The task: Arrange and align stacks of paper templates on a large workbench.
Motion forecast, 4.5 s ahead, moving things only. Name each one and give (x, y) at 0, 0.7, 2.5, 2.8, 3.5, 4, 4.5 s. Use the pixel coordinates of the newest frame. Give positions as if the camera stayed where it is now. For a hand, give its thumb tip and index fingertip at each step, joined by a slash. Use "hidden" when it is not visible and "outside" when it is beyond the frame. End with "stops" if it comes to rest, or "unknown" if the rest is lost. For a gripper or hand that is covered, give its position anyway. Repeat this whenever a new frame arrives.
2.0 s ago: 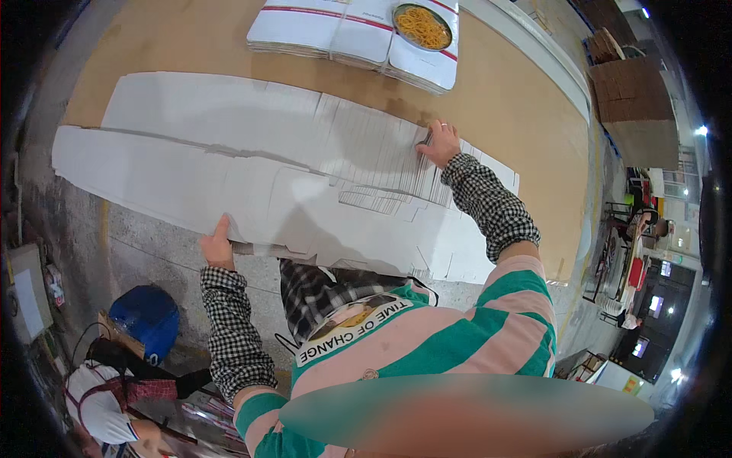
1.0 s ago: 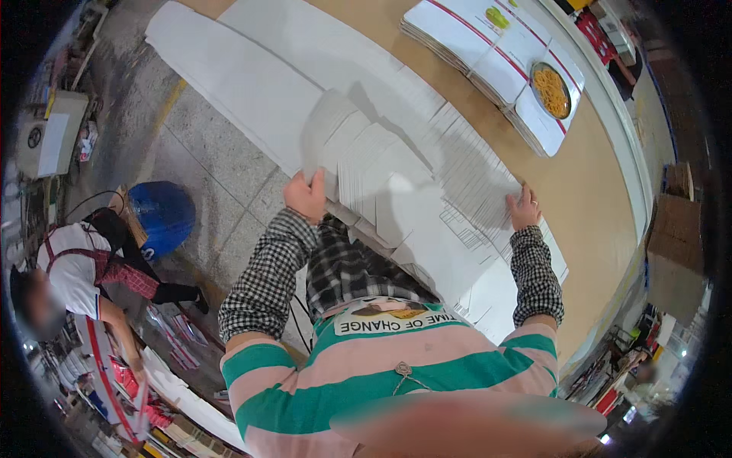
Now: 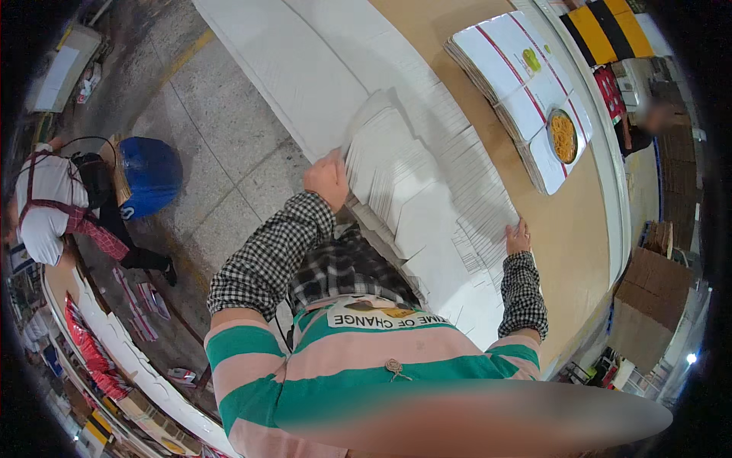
stack of white die-cut paper templates: (389, 132) (381, 124) (376, 122) (373, 122) (377, 122) (379, 127) (385, 132)
left hand: (344, 160)/(338, 154) (337, 154)/(341, 152) (329, 140)/(312, 138) (331, 140)/(308, 139) (334, 138)/(306, 139) (335, 139)/(299, 139) (339, 159)/(324, 161)
right hand: (506, 225)/(521, 215) (419, 152)/(426, 148) (394, 138)/(405, 147) (393, 144)/(407, 149) (395, 139)/(407, 147) (395, 148)/(408, 152) (403, 154)/(416, 163)

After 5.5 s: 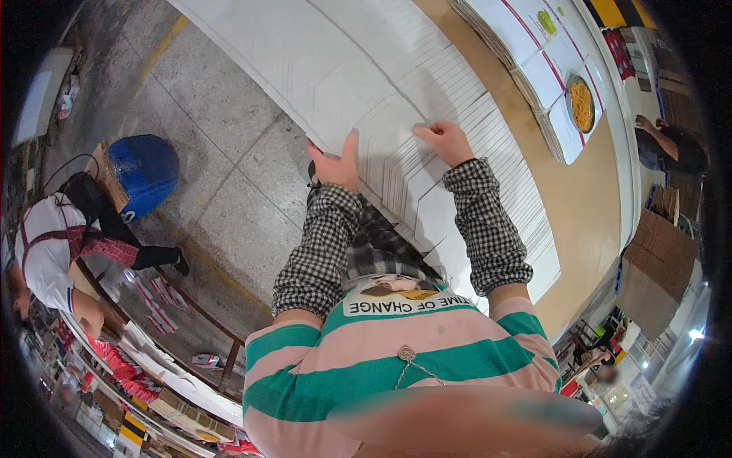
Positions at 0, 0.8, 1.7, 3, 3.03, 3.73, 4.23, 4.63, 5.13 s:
stack of white die-cut paper templates: (395, 105) (400, 107) (403, 109) (406, 112) (403, 112) (409, 123) (418, 130) stops
left hand: (352, 136)/(315, 132) (358, 139)/(320, 143) (364, 142)/(317, 139) (373, 158)/(338, 147) (374, 158)/(340, 147) (376, 161)/(346, 153) (370, 154)/(352, 146) (372, 152)/(351, 145) (376, 155)/(325, 154)
right hand: (420, 131)/(434, 139) (422, 135)/(435, 142) (427, 143)/(441, 151) (462, 166)/(469, 167) (470, 165)/(473, 166) (440, 163)/(446, 159) (433, 154)/(446, 153) (441, 154)/(452, 162) (442, 160)/(453, 166)

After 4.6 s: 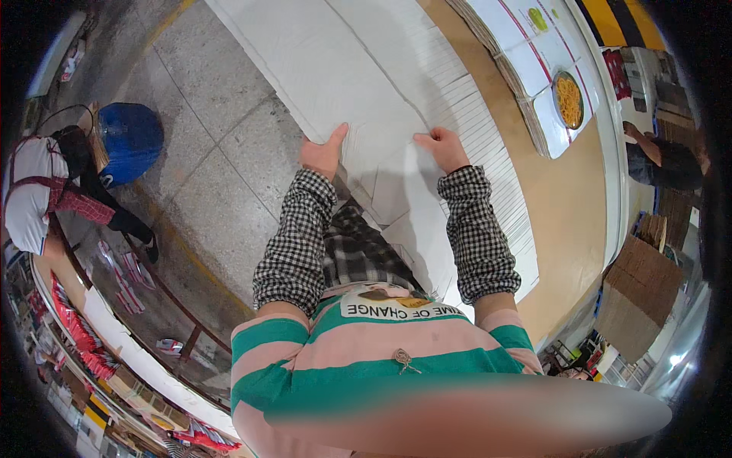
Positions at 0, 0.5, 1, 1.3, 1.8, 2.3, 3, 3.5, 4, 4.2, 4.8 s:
stack of white die-cut paper templates: (398, 109) (399, 110) (399, 114) (401, 114) (403, 117) (401, 120) stops
left hand: (345, 127)/(326, 121) (348, 129)/(298, 128) (350, 130)/(299, 124) (357, 137)/(309, 129) (363, 143)/(316, 133) (357, 149)/(322, 140) (365, 154)/(323, 137) (366, 157)/(330, 142) (365, 161)/(323, 144) stops
right hand: (416, 136)/(428, 146) (417, 142)/(429, 150) (420, 146)/(431, 153) (424, 147)/(434, 156) (426, 150)/(437, 158) (424, 156)/(437, 163) (429, 161)/(440, 170) (431, 166)/(441, 174) (433, 168)/(441, 176) stops

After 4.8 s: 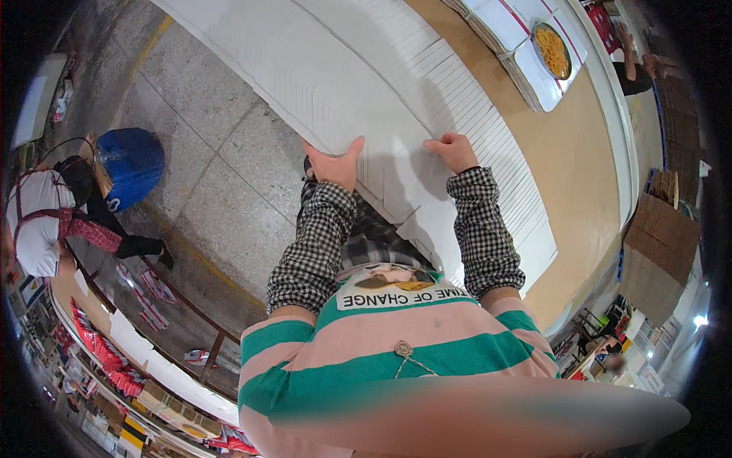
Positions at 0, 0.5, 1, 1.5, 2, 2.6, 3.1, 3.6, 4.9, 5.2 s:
stack of white die-cut paper templates: (385, 101) (386, 99) (388, 102) (383, 95) (373, 83) (382, 98) (394, 137) (405, 155) (383, 121) (385, 120)
left hand: (360, 143)/(311, 132) (361, 141)/(307, 131) (368, 154)/(314, 141) (372, 158)/(334, 140) (375, 165)/(343, 148) (371, 156)/(327, 146) (349, 196)/(346, 195) (431, 296)/(430, 297) (382, 240)/(386, 233) (360, 190)/(358, 185)
right hand: (428, 144)/(439, 150) (429, 147)/(440, 153) (431, 151)/(444, 157) (433, 147)/(447, 152) (427, 151)/(438, 155) (421, 141)/(431, 141) (514, 165)/(516, 167) (530, 183)/(537, 179) (499, 110)/(503, 109) (472, 82)/(484, 82)

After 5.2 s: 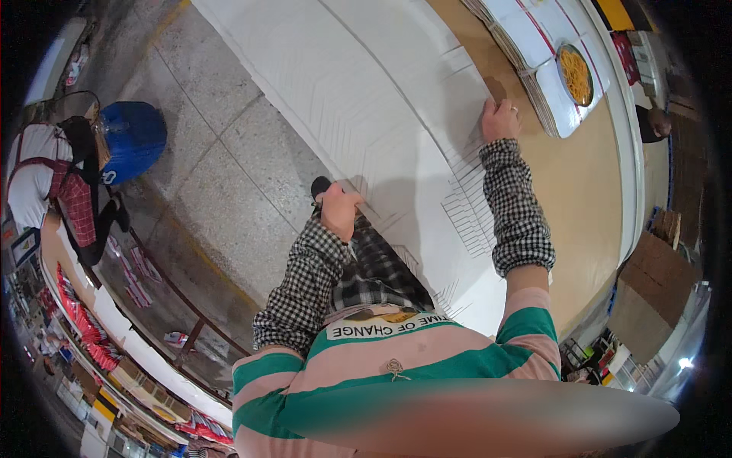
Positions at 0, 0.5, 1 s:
stack of white die-cut paper templates: (395, 126) (393, 110) (379, 81)
left hand: (358, 195)/(357, 190) (347, 181)/(345, 177) (333, 141)/(334, 136)
right hand: (491, 98)/(502, 101) (484, 74)/(497, 80) (461, 40)/(475, 42)

